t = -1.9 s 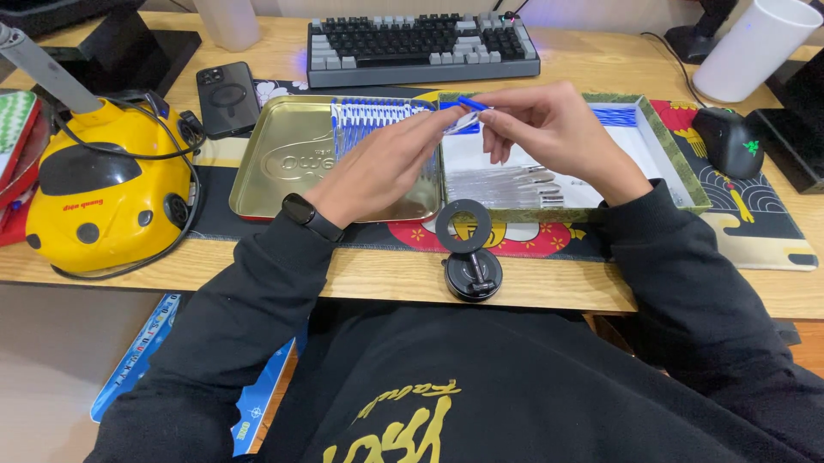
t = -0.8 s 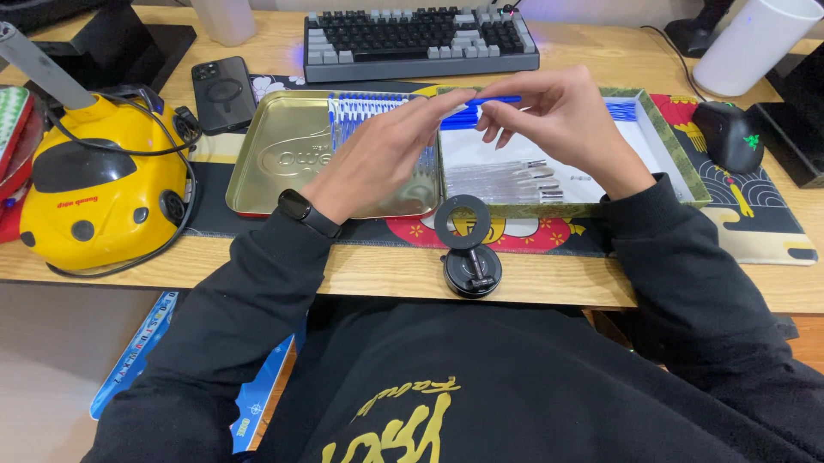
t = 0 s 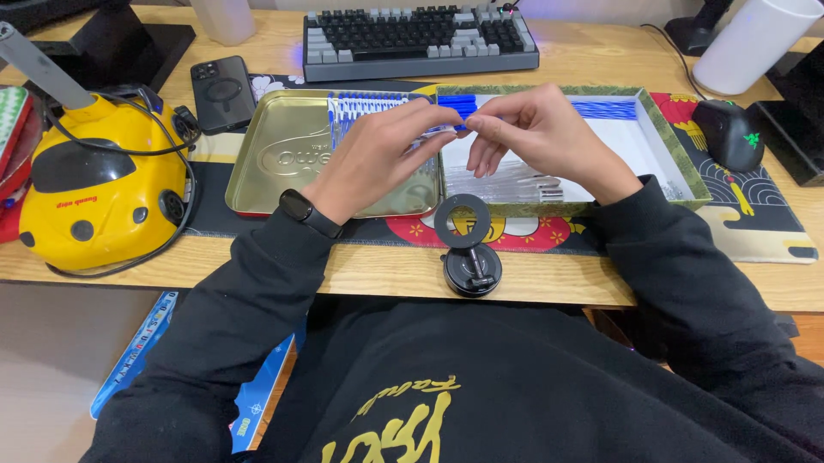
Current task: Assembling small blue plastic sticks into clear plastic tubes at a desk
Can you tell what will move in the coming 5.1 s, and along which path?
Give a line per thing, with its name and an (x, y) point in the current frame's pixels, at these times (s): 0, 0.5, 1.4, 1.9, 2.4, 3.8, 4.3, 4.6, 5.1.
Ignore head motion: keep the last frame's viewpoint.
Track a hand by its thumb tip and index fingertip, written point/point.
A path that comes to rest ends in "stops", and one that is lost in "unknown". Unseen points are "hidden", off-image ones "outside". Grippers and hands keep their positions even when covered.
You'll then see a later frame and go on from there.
clear pen tube with white clip: (435, 131) (430, 126) (430, 137) (442, 119) (449, 124) (307, 98) (323, 111) (329, 113) hidden
short blue plastic stick: (461, 127) (464, 116) (457, 132) (478, 113) (478, 122) hidden hidden hidden hidden
left hand: (452, 139)/(459, 123) (447, 131)/(454, 118) (448, 142)/(460, 115) (442, 128)/(442, 119) (443, 135)/(444, 123) (301, 105)/(298, 118) (323, 118)/(311, 130) (330, 118)/(315, 132) (327, 121)/(320, 134)
right hand: (464, 124)/(467, 154) (483, 117)/(473, 122) (462, 141)/(450, 131) (484, 117)/(466, 114) (482, 126)/(467, 121) (510, 112)/(503, 132) (509, 127)/(499, 139) (502, 130)/(496, 144) (498, 134)/(492, 149)

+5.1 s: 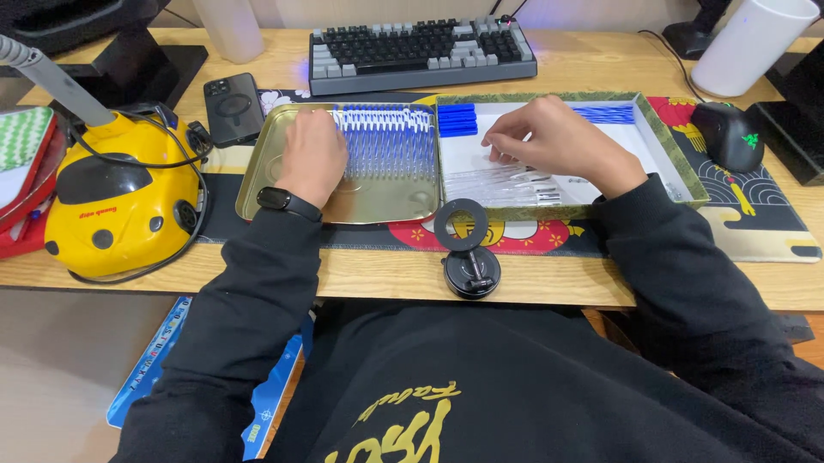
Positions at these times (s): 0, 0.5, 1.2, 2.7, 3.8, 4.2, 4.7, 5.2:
left hand: (332, 133)/(325, 146) (330, 139)/(327, 142) (324, 139)/(330, 123) (338, 118)/(328, 149) (351, 119)/(336, 147) (351, 116)/(338, 140) (356, 120)/(353, 129) (359, 121)/(358, 134)
right hand: (494, 142)/(488, 157) (489, 142)/(483, 155) (482, 146)/(474, 152) (480, 154)/(471, 157) (526, 157)/(519, 158) (533, 161)/(524, 164) (565, 183)/(561, 185) (550, 155)/(544, 158)

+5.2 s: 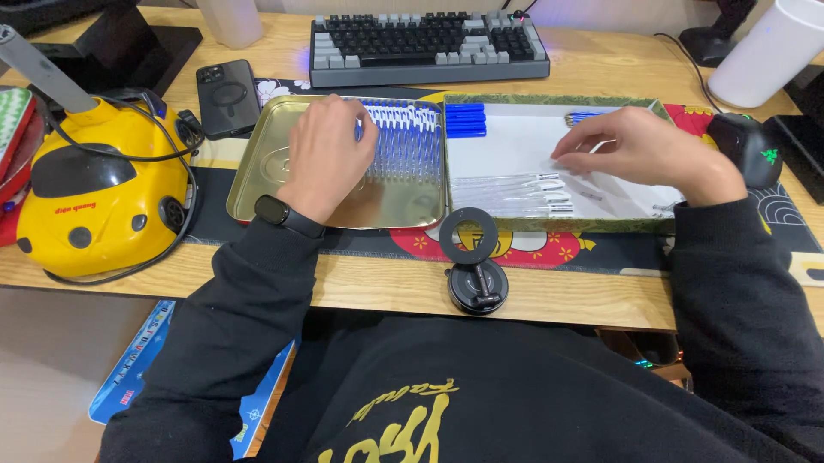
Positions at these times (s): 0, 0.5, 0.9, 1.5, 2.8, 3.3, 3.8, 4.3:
clear pen tube with white clip: (510, 179) (506, 175) (500, 169) (493, 155) (484, 145) (488, 131) (488, 119) (489, 126)
left hand: (362, 119)/(360, 133) (364, 124)/(358, 144) (365, 120)/(357, 145) (456, 167)/(464, 158) (447, 154)/(452, 149) (444, 147)/(446, 144) (438, 140)/(444, 134) (435, 142)/(438, 137)
right hand: (563, 165)/(556, 167) (546, 173)/(539, 171) (543, 172)/(548, 166) (538, 160)/(543, 153) (530, 160)/(530, 160) (546, 128)/(538, 131) (553, 112)/(540, 109) (547, 121)/(530, 118)

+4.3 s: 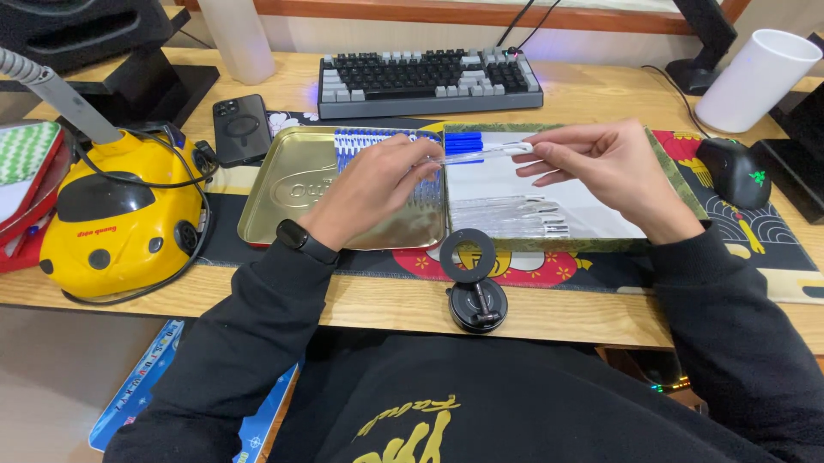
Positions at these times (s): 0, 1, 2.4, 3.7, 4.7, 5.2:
clear pen tube with white clip: (484, 153) (479, 166) (480, 173) (480, 173) (483, 146) (485, 150)
long thin blue refill stick: hidden hidden hidden (554, 161) (607, 115) (594, 125)
left hand: (435, 168)/(437, 163) (431, 183)/(439, 173) (435, 181)/(435, 179) (437, 183)/(437, 180) (433, 171)/(445, 168) (436, 175)/(445, 174)
right hand: (537, 148)/(522, 146) (529, 164)/(511, 152) (593, 170)/(587, 173) (568, 170)/(539, 151) (570, 116)/(537, 129) (551, 134)/(522, 140)

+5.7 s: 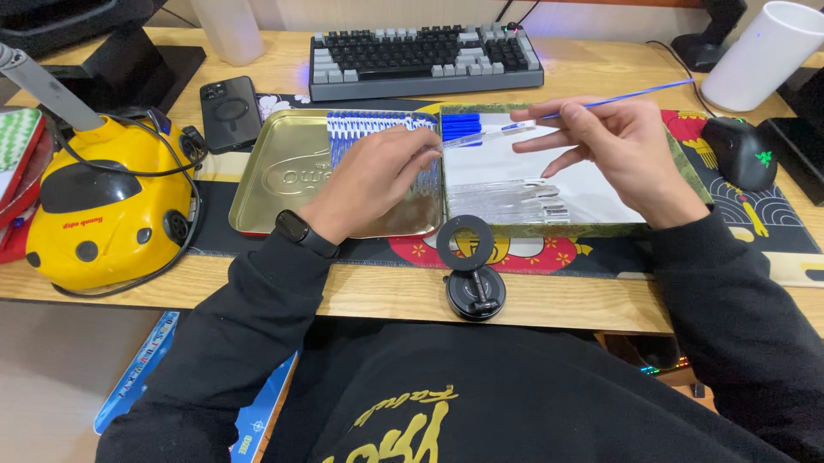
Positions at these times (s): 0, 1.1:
long thin blue refill stick: (618, 98) (598, 112)
right hand: (563, 102)/(528, 126) (539, 123)/(515, 135)

